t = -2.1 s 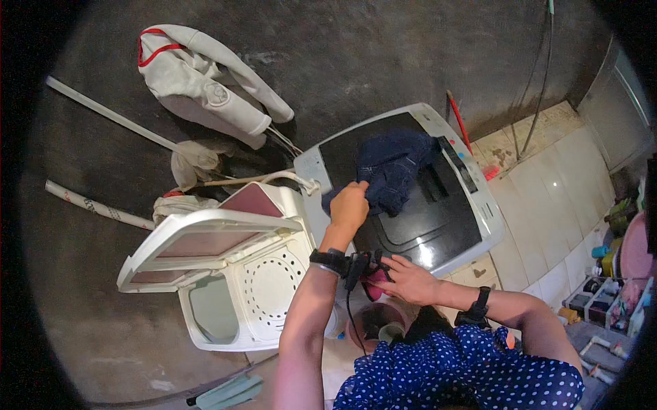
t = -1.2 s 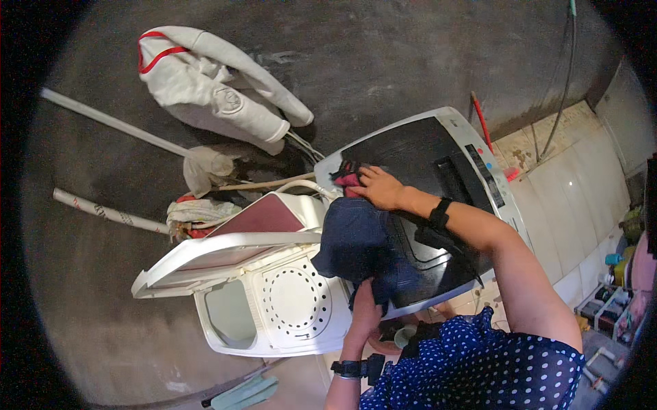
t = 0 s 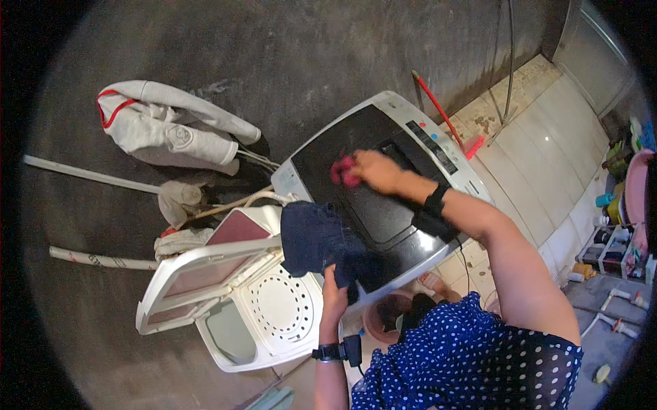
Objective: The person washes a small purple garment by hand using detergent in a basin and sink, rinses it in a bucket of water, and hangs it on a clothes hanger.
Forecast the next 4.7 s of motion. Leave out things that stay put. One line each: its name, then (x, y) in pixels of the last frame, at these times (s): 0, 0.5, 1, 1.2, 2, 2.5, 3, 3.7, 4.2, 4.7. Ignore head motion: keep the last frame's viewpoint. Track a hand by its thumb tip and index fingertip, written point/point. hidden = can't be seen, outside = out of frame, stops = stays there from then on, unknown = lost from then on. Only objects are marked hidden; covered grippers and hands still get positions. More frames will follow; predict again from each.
dark blue denim garment: (323, 244) (319, 245) (318, 244) (317, 244) (320, 241) (287, 289) (302, 284) (302, 280) (314, 275) (301, 284)
pink and black cloth: (346, 171) (414, 221) (415, 220) (440, 186) (404, 125) (303, 209) (415, 224) (417, 125) (432, 139) (443, 251)
dark washing machine lid: (370, 195) (370, 195) (370, 195) (370, 195) (374, 187) (291, 250) (294, 234) stops
left hand: (346, 279)/(338, 265) (342, 279)/(335, 264) (339, 282)/(334, 263) (337, 283)/(331, 263) (339, 280)/(330, 262) (285, 310)/(272, 294) (341, 299)/(323, 286) (353, 306)/(345, 294) (321, 298)/(299, 289) (335, 324)/(329, 306)
right hand: (360, 178)/(357, 176) (433, 239)/(420, 230) (435, 239)/(420, 230) (454, 205)/(444, 188) (404, 152)/(406, 121) (321, 249)/(302, 227) (428, 251)/(415, 231) (416, 142)/(414, 124) (444, 156)/(426, 142) (454, 271)/(443, 259)

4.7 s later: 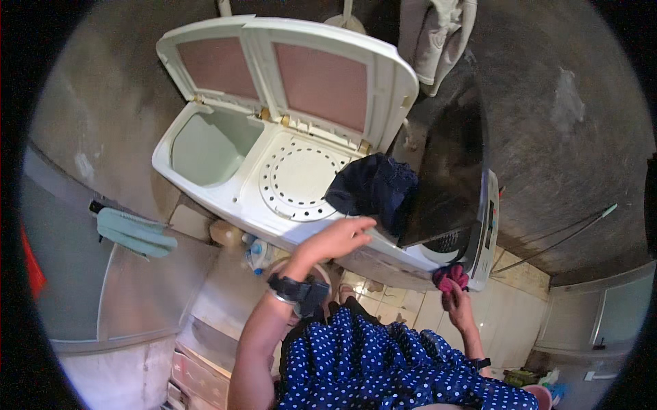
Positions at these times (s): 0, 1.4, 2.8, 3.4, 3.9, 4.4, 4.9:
pink and black cloth: (450, 277) (258, 192) (262, 177) (260, 161) hidden hidden hidden
left hand: (371, 240)/(374, 225) (133, 404)/(141, 402) (288, 359)/(290, 359) (309, 360)/(310, 362) (308, 366)/(308, 371) (306, 366)/(306, 370) (304, 370)/(304, 374)
right hand: (448, 294)/(449, 281) (256, 215)/(243, 200) (247, 202)/(243, 189) (305, 311)/(303, 308) (321, 305)/(321, 304) (323, 303)/(325, 299) (325, 304)/(326, 297)

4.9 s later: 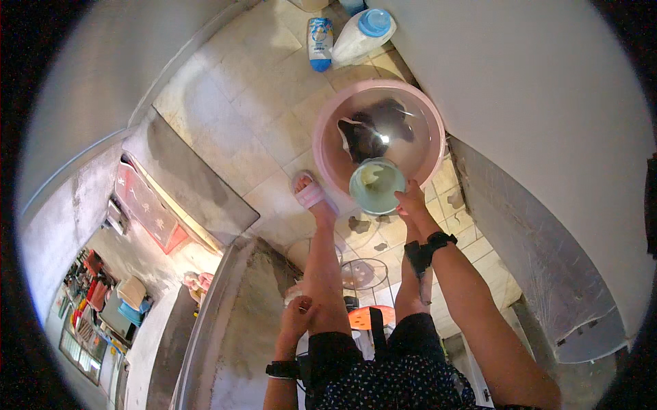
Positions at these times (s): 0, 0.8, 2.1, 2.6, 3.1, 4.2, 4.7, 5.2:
small green water scoop: (378, 186) (407, 120) stops
small purple garment: (372, 129) (365, 140) (370, 172) (395, 179) (403, 177) (425, 188) (448, 198) (424, 215)
left hand: (318, 304)/(312, 304) (322, 307)/(316, 303) (350, 148)/(360, 152) (377, 162)/(391, 162) (386, 158)/(399, 162) (413, 166)/(419, 170) (433, 182)/(430, 173) (386, 224)/(382, 212)
right hand: (400, 190)/(407, 178) (388, 157)/(390, 155) (394, 192)/(385, 186) (390, 174)/(396, 153) (401, 154)/(406, 163) (433, 156)/(429, 167) (471, 154)/(452, 169) (448, 183)/(432, 182)

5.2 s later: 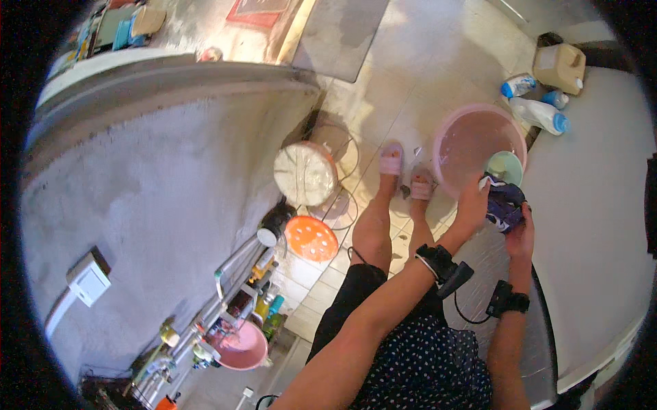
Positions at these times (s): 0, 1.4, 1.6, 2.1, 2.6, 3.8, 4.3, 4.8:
small purple garment: (504, 203) (327, 306) (324, 319) (286, 340) (233, 360) (205, 360) stops
left hand: (487, 181)/(485, 175) (292, 303)/(304, 294) (287, 316)/(297, 306) (254, 339)/(261, 331) (219, 355)/(217, 354) (207, 366)/(201, 360) (204, 358)/(199, 355) (205, 356)/(200, 353)
right hand: (526, 205)/(516, 196) (361, 305)/(353, 289) (358, 322)/(359, 308) (319, 341)/(311, 332) (243, 366)/(236, 358) (193, 356)/(193, 350) (194, 355)/(192, 346) (195, 353)/(193, 343)

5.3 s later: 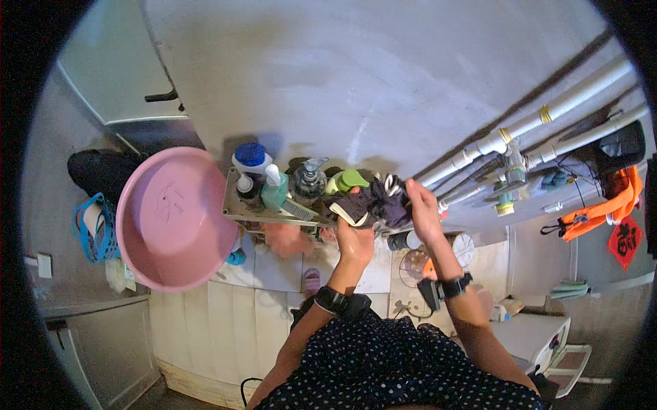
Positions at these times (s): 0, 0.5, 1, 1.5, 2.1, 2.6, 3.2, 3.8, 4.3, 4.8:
small purple garment: (372, 204) (438, 243) (508, 300) (528, 326) (544, 322) (557, 309) (564, 298) (572, 234) (569, 207) (568, 187)
left hand: (344, 204)/(357, 188) (438, 246)/(451, 236) (511, 293)/(516, 294) (531, 322)/(531, 326) (549, 316)/(547, 322) (560, 306)/(559, 313) (568, 290)/(567, 297) (570, 232)/(571, 236) (570, 207)/(570, 211) (569, 185)/(570, 185)
right hand: (408, 183)/(401, 191) (440, 254)/(447, 243) (521, 289)/(519, 280) (530, 324)/(535, 321) (551, 318)/(551, 320) (557, 312)/(560, 312) (569, 293)/(570, 293) (573, 236)/(573, 234) (572, 207)/(572, 204) (569, 181)/(566, 179)

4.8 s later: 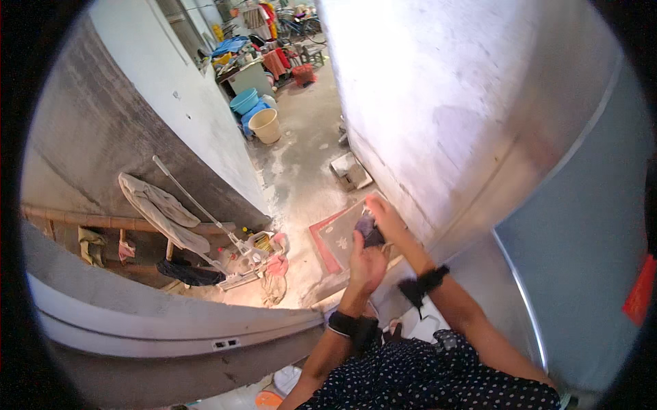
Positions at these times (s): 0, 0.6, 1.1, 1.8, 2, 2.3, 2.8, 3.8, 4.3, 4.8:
small purple garment: (369, 229) (272, 174) (268, 141) (248, 125) (257, 115) (241, 122) (258, 93) (259, 77) (274, 63) (309, 53)
left hand: (352, 232)/(370, 220) (269, 176)/(281, 162) (264, 141)/(273, 134) (248, 125)/(256, 119) (251, 116)/(259, 111) (237, 119)/(243, 114) (251, 92)/(258, 88) (261, 76)/(266, 73) (274, 63)/(280, 61) (304, 50)/(311, 49)
right hand: (367, 207)/(367, 200) (280, 184)/(277, 169) (265, 134)/(264, 131) (255, 123)/(253, 121) (254, 108)/(254, 111) (244, 116)/(244, 116) (256, 88)/(255, 88) (263, 75)/(265, 75) (278, 64)/(279, 62) (314, 48)/(315, 51)

